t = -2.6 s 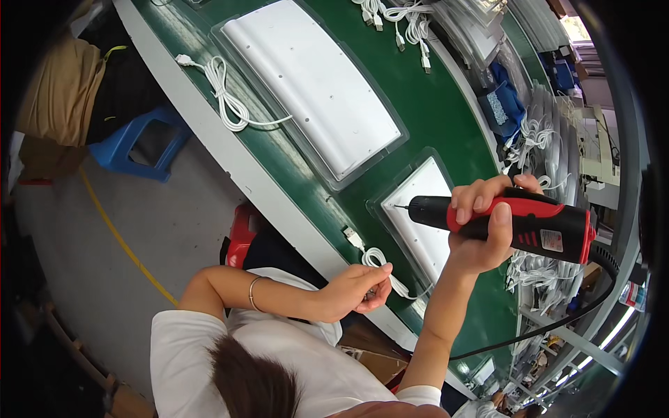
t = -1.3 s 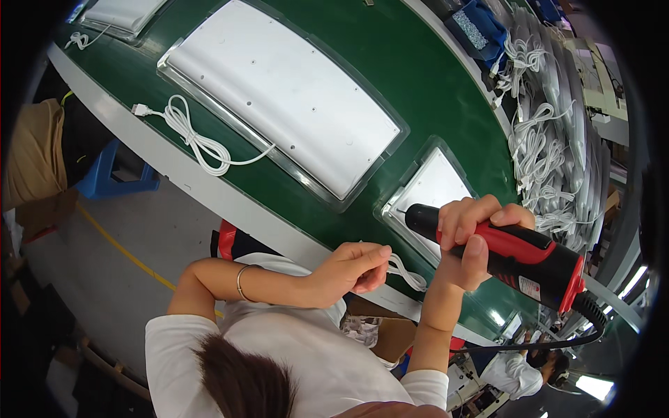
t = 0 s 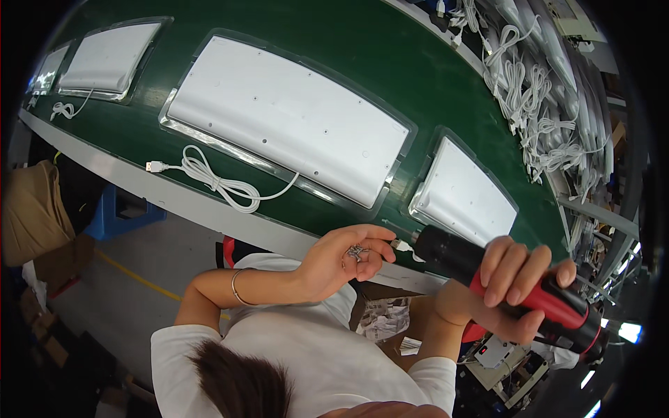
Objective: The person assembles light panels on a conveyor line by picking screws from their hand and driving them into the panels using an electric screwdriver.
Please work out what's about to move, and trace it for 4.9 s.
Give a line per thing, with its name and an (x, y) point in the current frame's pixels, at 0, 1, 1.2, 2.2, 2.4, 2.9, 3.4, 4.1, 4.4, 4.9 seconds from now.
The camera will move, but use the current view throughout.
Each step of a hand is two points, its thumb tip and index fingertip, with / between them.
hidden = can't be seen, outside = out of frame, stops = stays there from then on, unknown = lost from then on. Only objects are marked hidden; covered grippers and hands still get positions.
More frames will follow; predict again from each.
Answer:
red and black electric screwdriver: (512, 287) (521, 277) (527, 281) (513, 308) (501, 300) (432, 145) (363, 159) (476, 259) (506, 323) (481, 302)
handful of small metal screws: (356, 254) (386, 263) (392, 265) hidden hidden hidden hidden (293, 248) (312, 218) (331, 229)
left hand: (371, 230)/(390, 238) (396, 250)/(411, 251) (407, 245)/(419, 251) (360, 219)/(377, 226) (346, 216)/(363, 221) (330, 238)/(355, 234) (313, 219)/(333, 219) (304, 222)/(324, 221) (336, 211)/(350, 214) (343, 213)/(350, 232)
right hand: (536, 321)/(571, 274) (482, 267)/(510, 259) (493, 262)/(520, 254) (545, 358)/(590, 309) (539, 357)/(589, 297) (442, 146)/(487, 48) (332, 164)/(373, 106) (460, 253)/(494, 212) (531, 382)/(580, 336) (511, 359)/(564, 303)

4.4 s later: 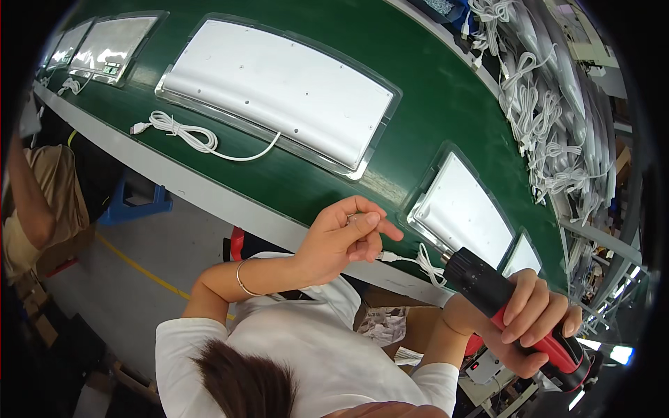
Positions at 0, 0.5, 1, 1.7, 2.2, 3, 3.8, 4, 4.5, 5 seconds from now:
red and black electric screwdriver: (517, 313) (499, 294) (526, 263) (531, 246) (544, 241) (485, 263) (440, 146) (420, 138) (432, 177) (485, 208)
handful of small metal screws: (352, 219) (365, 231) (375, 241) (391, 255) hidden hidden (322, 228) stops
left hand: (375, 215)/(387, 219) (379, 217)/(384, 235) (392, 222)/(406, 220) (399, 236)/(412, 240) (388, 232)/(386, 249) (343, 179)/(364, 193) (337, 207)/(361, 204) (326, 216)/(350, 211) (328, 210)/(341, 211) (351, 229)/(363, 230)
right hand: (539, 362)/(576, 325) (524, 340)/(563, 295) (544, 280)/(566, 246) (518, 236)/(534, 226) (539, 235)/(552, 212) (522, 337)/(581, 271) (449, 135)/(486, 83) (413, 126)/(445, 77) (404, 165)/(436, 134) (475, 205)/(495, 183)

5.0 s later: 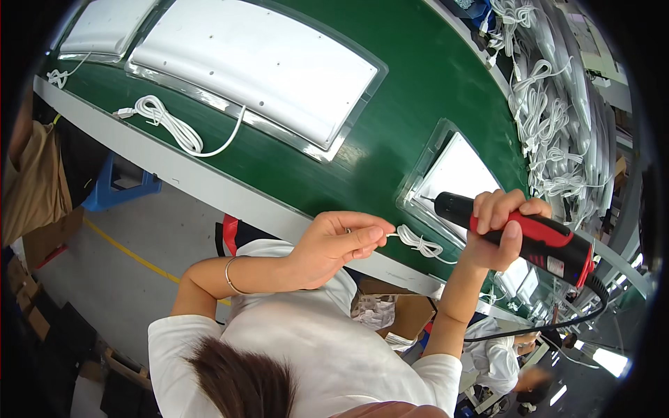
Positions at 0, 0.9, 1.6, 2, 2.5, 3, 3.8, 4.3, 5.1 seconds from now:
red and black electric screwdriver: (517, 232) (507, 297) (525, 245) (531, 243) (529, 265) (537, 263) (521, 288) (511, 202) (447, 198)
handful of small metal screws: (348, 230) hidden hidden hidden hidden hidden hidden hidden (301, 217)
left hand: (377, 237)/(389, 238) (392, 226)/(404, 235) (399, 239)/(413, 243) (406, 238)/(420, 239) (424, 249)/(437, 248) (416, 261)/(427, 261) (395, 220)/(415, 221) (363, 223)/(388, 219) (320, 209)/(337, 222)
right hand: (510, 229)/(529, 209) (531, 340)/(570, 301) (537, 249)/(556, 218) (539, 245)/(555, 218) (522, 259)/(536, 249) (530, 256)/(542, 244) (545, 335)/(584, 295) (540, 217)/(565, 147) (414, 190)/(460, 137)

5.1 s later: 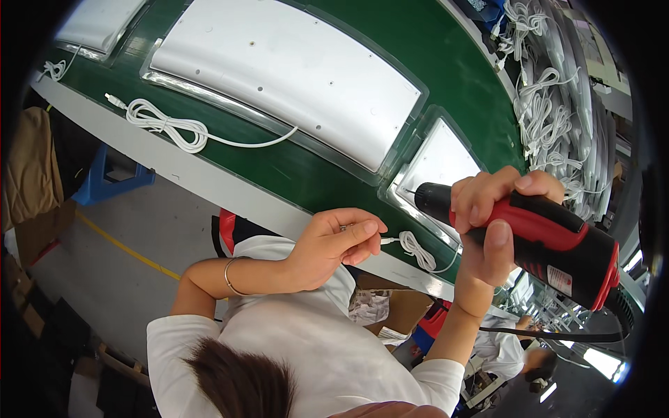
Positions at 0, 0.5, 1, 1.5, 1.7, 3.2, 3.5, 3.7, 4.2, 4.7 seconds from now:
red and black electric screwdriver: (520, 235) (510, 265) (530, 307) (532, 310) (530, 313) (547, 286) (546, 316) (540, 319) (532, 319) (527, 300)
handful of small metal screws: (344, 228) (396, 238) (436, 245) (450, 256) (449, 258) hidden (449, 265) (441, 258) (411, 249) hidden
left hand: (365, 219)/(382, 233) (395, 237)/(407, 242) (454, 248)/(460, 251) (467, 256)/(468, 263) (465, 259)/(468, 265) (471, 274)/(477, 268) (462, 269)/(470, 262) (456, 258)/(465, 253) (431, 255)/(444, 249) (421, 238)/(436, 227)
right hand: (494, 225)/(533, 182) (502, 267)/(523, 253) (545, 331)/(563, 313) (544, 338)/(563, 317) (538, 340)/(560, 320) (544, 275)/(552, 271) (558, 334)/(574, 316) (555, 349)/(576, 327) (549, 352)/(575, 323) (531, 317)/(554, 294)

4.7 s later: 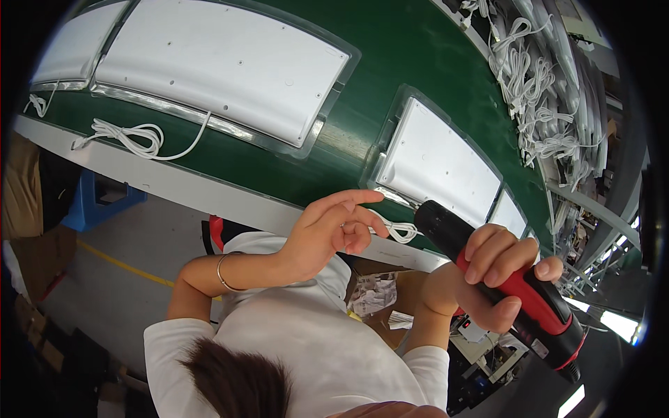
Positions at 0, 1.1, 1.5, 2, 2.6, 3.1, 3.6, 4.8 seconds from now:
red and black electric screwdriver: (504, 282) (501, 292) (490, 288) (516, 247) (540, 272) (535, 305) (531, 304) (548, 276)
handful of small metal screws: hidden (376, 208) (362, 202) hidden hidden (493, 266) (489, 269) hidden
left hand: (360, 212)/(382, 197) (397, 209)/(410, 209) (387, 208)/(400, 211) (358, 201)/(373, 218) (463, 251)/(463, 260) (499, 269)/(501, 270) (495, 271)/(499, 270) (487, 250)/(493, 255)
right hand: (512, 308)/(547, 271) (511, 335)/(549, 306) (509, 341)/(547, 306) (520, 247)/(546, 224) (543, 264)/(555, 258) (547, 318)/(556, 310) (542, 321)/(552, 308) (549, 266)/(557, 263)

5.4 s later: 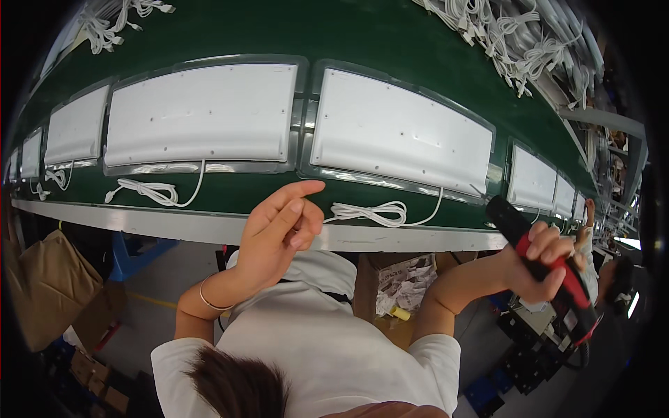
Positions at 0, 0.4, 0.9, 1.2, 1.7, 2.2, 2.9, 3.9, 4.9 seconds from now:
red and black electric screwdriver: (544, 266) (476, 290) (464, 294) (486, 293) (502, 250) (497, 254) (506, 241) (463, 300) (508, 141)
handful of small metal screws: hidden hidden hidden (316, 231) hidden hidden hidden (264, 227) hidden
left hand: (299, 204)/(322, 191) (330, 203)/(348, 214) (329, 209)/(347, 226) (329, 204)/(353, 212) (309, 221)/(333, 218) (299, 233)/(306, 247) (293, 231)/(295, 248) (277, 197)/(304, 201) (182, 182)/(202, 175)
right hand: (560, 275)/(581, 254) (516, 343)/(554, 301) (504, 353)/(550, 306) (525, 339)/(570, 289) (513, 253)/(548, 210) (507, 243)/(541, 216) (519, 218)/(548, 202) (512, 347)/(563, 305) (491, 117)/(509, 111)

